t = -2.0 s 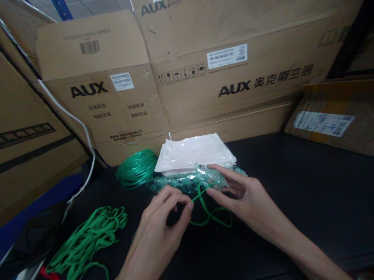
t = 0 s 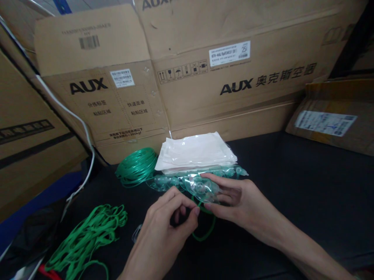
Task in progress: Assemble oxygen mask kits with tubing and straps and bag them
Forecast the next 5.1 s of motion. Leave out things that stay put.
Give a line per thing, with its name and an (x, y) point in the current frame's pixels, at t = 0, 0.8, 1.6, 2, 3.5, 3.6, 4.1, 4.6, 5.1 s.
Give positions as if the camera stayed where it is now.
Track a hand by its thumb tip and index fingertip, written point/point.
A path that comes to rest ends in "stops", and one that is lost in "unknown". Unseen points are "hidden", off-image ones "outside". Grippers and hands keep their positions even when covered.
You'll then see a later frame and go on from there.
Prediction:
clear green oxygen mask: (202, 188) (204, 191) (208, 189) (220, 175) (220, 173) (220, 172) (219, 172) (219, 173) (211, 182)
green elastic strap: (205, 219) (203, 223) (208, 234) (213, 227) (182, 195) (151, 186) (82, 233) hidden hidden
pile of green elastic straps: (89, 236) (89, 236) (89, 236) (89, 236) (89, 236) (89, 236) (89, 236) (101, 231) (107, 223)
left hand: (194, 208)/(197, 216) (197, 205)/(199, 214) (195, 202)/(198, 204) (195, 207)/(198, 217) (175, 203)/(178, 200) (144, 202)/(147, 195) (87, 228)/(91, 229) (92, 257)/(102, 223) (124, 222)/(123, 196)
right hand: (200, 210)/(192, 175) (206, 208)/(197, 180) (212, 200)/(201, 178) (221, 181)/(215, 165) (217, 182)/(217, 162) (217, 180)/(218, 161) (218, 182)/(216, 162) (216, 182)/(214, 162) (207, 191)/(205, 170)

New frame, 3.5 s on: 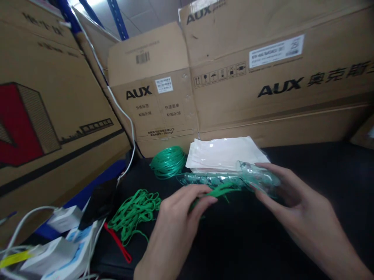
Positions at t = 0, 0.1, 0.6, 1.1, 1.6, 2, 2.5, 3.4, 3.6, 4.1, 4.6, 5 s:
clear green oxygen mask: (258, 178) (259, 177) (257, 177) (257, 179) (246, 186) (237, 196) (240, 195) (242, 204) (243, 206) (243, 211) (245, 210) (247, 204)
green elastic strap: (217, 192) (190, 179) (132, 206) hidden hidden hidden hidden hidden hidden hidden hidden hidden
metal nose clip: hidden hidden hidden hidden hidden (222, 190) (225, 195) (230, 199) (231, 204) (233, 205) (237, 206) (239, 196)
pile of green elastic straps: (134, 212) (134, 212) (134, 212) (142, 209) (149, 203) (136, 209) stops
left hand: (210, 198)/(213, 195) (185, 191)/(186, 186) (136, 203)/(137, 205) (137, 227)/(142, 203) (161, 205)/(159, 184) (237, 198)/(237, 199) (225, 184)/(234, 193) (232, 197)/(234, 202) (229, 197)/(235, 203) (239, 202)/(237, 201) (236, 205)/(233, 201) (232, 197)/(227, 197)
right hand: (254, 187)/(255, 167) (255, 185)/(255, 166) (255, 187)/(253, 166) (253, 187)/(251, 167) (241, 194)/(239, 173) (240, 208)/(231, 182) (240, 206)/(238, 192) (244, 207)/(249, 202) (245, 211)/(249, 205) (241, 205)/(243, 200) (239, 205)/(237, 202) (240, 197)/(230, 191)

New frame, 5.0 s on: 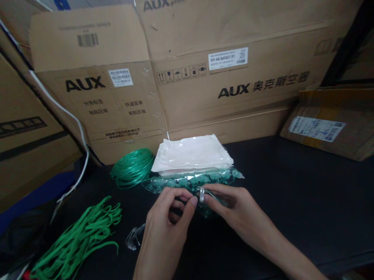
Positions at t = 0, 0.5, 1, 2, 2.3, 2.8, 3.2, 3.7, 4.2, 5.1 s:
clear green oxygen mask: (209, 202) (211, 203) (212, 203) (221, 211) (215, 206) (219, 202) (219, 199) (211, 207) (210, 208) (213, 207)
metal nose clip: (202, 196) (202, 194) (203, 195) (206, 206) (199, 206) (195, 206) (173, 225) (148, 238) hidden hidden
left hand: (195, 199)/(192, 199) (201, 199)/(202, 203) (204, 200)/(205, 202) (206, 216)/(209, 194) (198, 214)/(203, 193) (197, 215)/(202, 195) (171, 236)/(172, 236) (149, 246)/(156, 225) (138, 224)/(134, 224) (132, 237)/(141, 231)
right hand: (203, 197)/(194, 192) (203, 195)/(195, 188) (205, 197)/(193, 192) (205, 195)/(207, 201) (209, 220)/(199, 199) (210, 205)/(202, 199) (212, 201)/(206, 194) (207, 210)/(198, 198) (207, 213)/(199, 199) (211, 213)/(202, 195)

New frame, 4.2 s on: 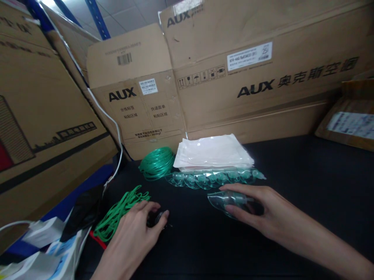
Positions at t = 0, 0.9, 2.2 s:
clear green oxygen mask: (229, 202) (230, 202) (263, 170)
row of nested oxygen masks: (213, 179) (213, 179) (205, 176)
left hand: (164, 209)/(161, 209) (159, 219)/(166, 216) (246, 172)/(248, 167)
right hand: (226, 206)/(218, 193) (229, 206)/(221, 190) (269, 172)/(257, 164)

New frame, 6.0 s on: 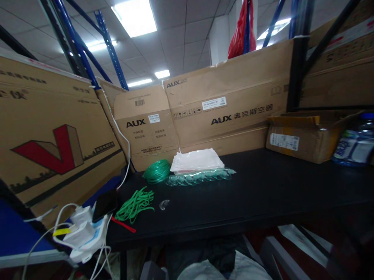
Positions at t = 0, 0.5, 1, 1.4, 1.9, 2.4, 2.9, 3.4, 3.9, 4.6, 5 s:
clear green oxygen mask: (228, 173) (228, 173) (228, 173) (224, 172) (225, 173) (225, 172) (219, 173) (219, 174) (221, 174) (195, 188) (200, 191)

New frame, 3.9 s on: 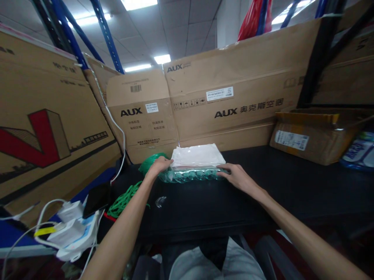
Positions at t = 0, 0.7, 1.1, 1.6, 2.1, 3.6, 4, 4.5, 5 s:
clear green oxygen mask: (222, 173) (195, 188) (200, 191) (200, 192) (201, 189) (199, 197) (199, 198) (198, 190) (194, 198)
metal nose clip: hidden hidden (160, 204) (189, 202) (194, 202) (189, 195) (189, 195) (190, 185) (189, 189)
left hand: (172, 160)/(170, 159) (172, 175)/(174, 179) (166, 198)/(168, 199) (182, 191)/(184, 194) (192, 199)/(193, 201) (191, 197)/(192, 191) (191, 198)/(190, 190) (190, 183)/(191, 191) (189, 192)/(190, 196)
right hand: (216, 173)/(216, 169) (190, 191)/(186, 182) (197, 192)/(194, 185) (198, 192)/(194, 185) (198, 186)/(196, 183) (194, 192)/(193, 194) (195, 193)/(192, 195) (192, 192)/(192, 184) (195, 188)/(193, 193)

